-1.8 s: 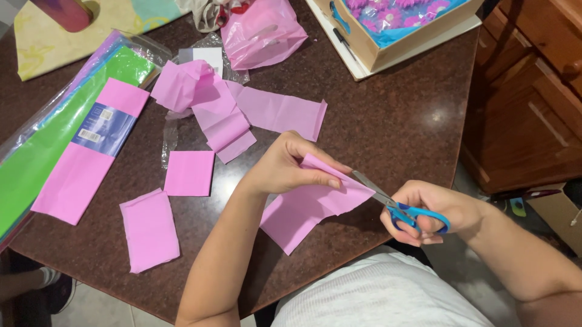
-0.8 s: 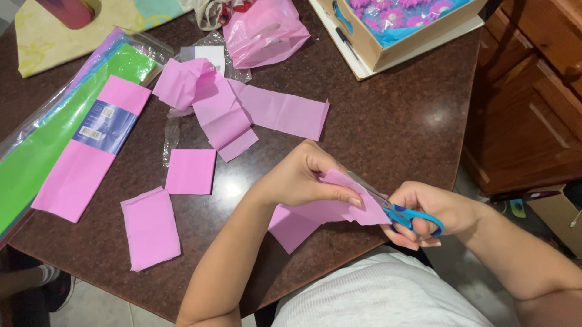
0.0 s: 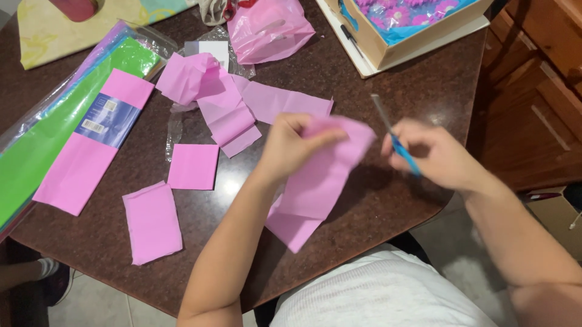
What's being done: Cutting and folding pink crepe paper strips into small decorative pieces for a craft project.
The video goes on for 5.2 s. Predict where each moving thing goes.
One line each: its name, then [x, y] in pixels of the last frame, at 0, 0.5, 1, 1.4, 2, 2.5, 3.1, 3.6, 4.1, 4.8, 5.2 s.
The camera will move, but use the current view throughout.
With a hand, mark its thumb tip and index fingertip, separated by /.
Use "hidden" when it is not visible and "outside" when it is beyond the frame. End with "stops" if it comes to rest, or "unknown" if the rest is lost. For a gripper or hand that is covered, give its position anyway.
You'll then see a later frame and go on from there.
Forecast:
blue-handled scissors: [398, 145] [392, 127] [389, 122] stops
pink crepe paper strip: [318, 180] [305, 164] [287, 159] [288, 162] [294, 166] [291, 172] [278, 155] [282, 166] [293, 156] [270, 165] [273, 166]
left hand: [343, 139]/[326, 147] [311, 104]/[302, 114] [255, 133]/[260, 132] [284, 153]/[278, 143] [297, 159]/[286, 155] [259, 141]/[248, 134] [244, 137]/[236, 136] [273, 156]/[266, 154] [284, 156]/[293, 162] [245, 143]/[264, 143] [248, 146]/[266, 145]
right hand: [384, 163]/[399, 165] [368, 121]/[377, 108] [294, 122]/[298, 118] [293, 126]/[298, 123] [301, 119]/[304, 114] [290, 137]/[295, 132] [296, 126]/[298, 123] [281, 136]/[279, 120] [301, 98]/[297, 88] [292, 177]/[284, 182] [296, 181]/[288, 187]

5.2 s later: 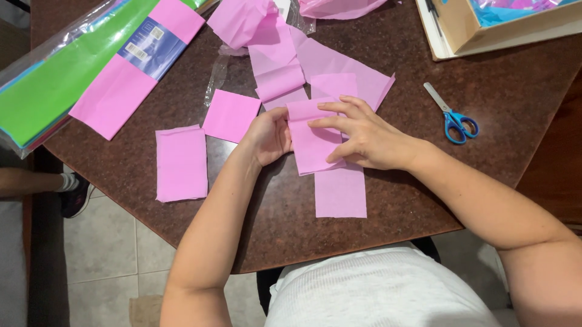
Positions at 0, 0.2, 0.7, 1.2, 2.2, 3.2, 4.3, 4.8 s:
blue-handled scissors: [452, 117] [452, 117] [452, 117] [452, 117] [452, 117] [453, 226] [423, 229] [420, 226]
pink crepe paper strip: [315, 136] [315, 137] [316, 138] [317, 138] [327, 132] [344, 190] [357, 205] [369, 213]
left hand: [291, 109]/[310, 112] [291, 108]/[309, 111] [291, 86]/[317, 111] [322, 109]/[311, 112] [322, 120]/[324, 117] [338, 186]/[344, 168] [353, 213]/[363, 195] [359, 221]/[368, 205]
right hand: [338, 158]/[330, 162] [336, 159]/[329, 162] [346, 162]/[332, 165] [356, 163]/[332, 165] [460, 119]/[467, 98] [485, 245]/[457, 265] [452, 250]/[434, 261] [445, 246]/[427, 257]

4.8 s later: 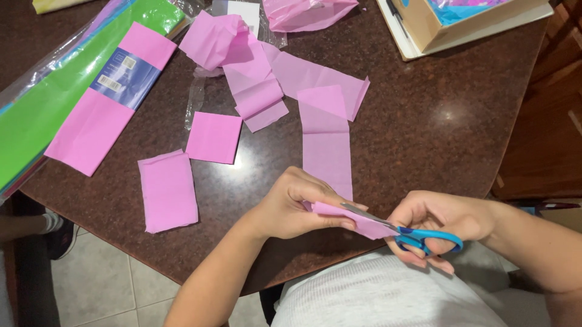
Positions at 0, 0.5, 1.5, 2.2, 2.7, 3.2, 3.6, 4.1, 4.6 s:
blue-handled scissors: [406, 233] [403, 233] [426, 177] [424, 125] [428, 116] stops
pink crepe paper strip: [359, 221] [357, 223] [360, 208] [165, 194] stops
pink crepe paper strip: [326, 150] [326, 150] [326, 150] [326, 150] [333, 164] [327, 187] [325, 190] [326, 205] [331, 205]
left hand: [350, 231]/[357, 214] [352, 228]/[358, 217] [359, 207]/[360, 198] [164, 169]/[149, 162] [327, 229]/[329, 214] [330, 246]/[328, 235] [330, 248]/[328, 235] [326, 246]/[326, 224] [330, 251]/[322, 221]
right hand: [435, 246]/[421, 258] [430, 249]/[423, 255] [442, 201]/[433, 204] [425, 137]/[439, 132] [396, 151]/[402, 142] [323, 141]/[320, 112] [321, 132]/[313, 118] [330, 187]/[326, 185] [347, 233]/[344, 230]

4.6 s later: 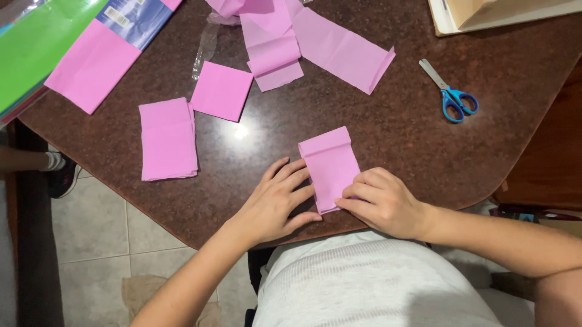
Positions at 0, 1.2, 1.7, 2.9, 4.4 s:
blue-handled scissors: [450, 94] [450, 94] [450, 94] [445, 129] [396, 194]
pink crepe paper strip: [331, 170] [339, 173] [341, 176] [320, 156] [321, 175]
left hand: [322, 221]/[318, 190] [327, 177]/[337, 163] [325, 159]/[312, 147] [321, 153]/[323, 145] [331, 182]/[339, 170]
right hand: [343, 204]/[339, 202] [344, 221]/[345, 214] [345, 221]/[345, 212] [456, 153]/[462, 140] [422, 208]/[418, 222]

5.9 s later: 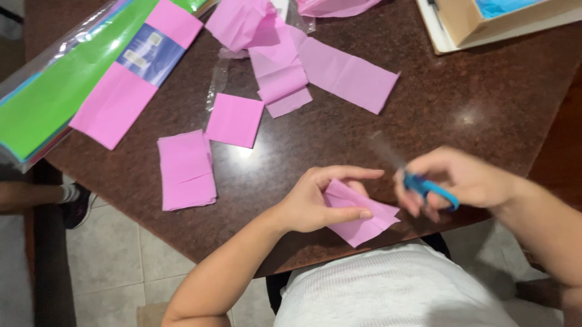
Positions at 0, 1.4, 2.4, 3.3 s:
blue-handled scissors: [416, 183] [446, 121] stops
pink crepe paper strip: [186, 170] [275, 187] hidden hidden
pink crepe paper strip: [359, 214] [189, 241] [308, 204] [308, 186]
stack of pink crepe paper rectangles: [187, 171] [275, 188] [314, 173] [314, 173]
left hand: [369, 216]/[380, 175] [185, 232]/[166, 213] [314, 173]/[297, 153] [306, 164]/[304, 133]
right hand: [428, 202]/[411, 208] [322, 253]/[296, 215] [337, 193]/[329, 152] [335, 190]/[326, 176]

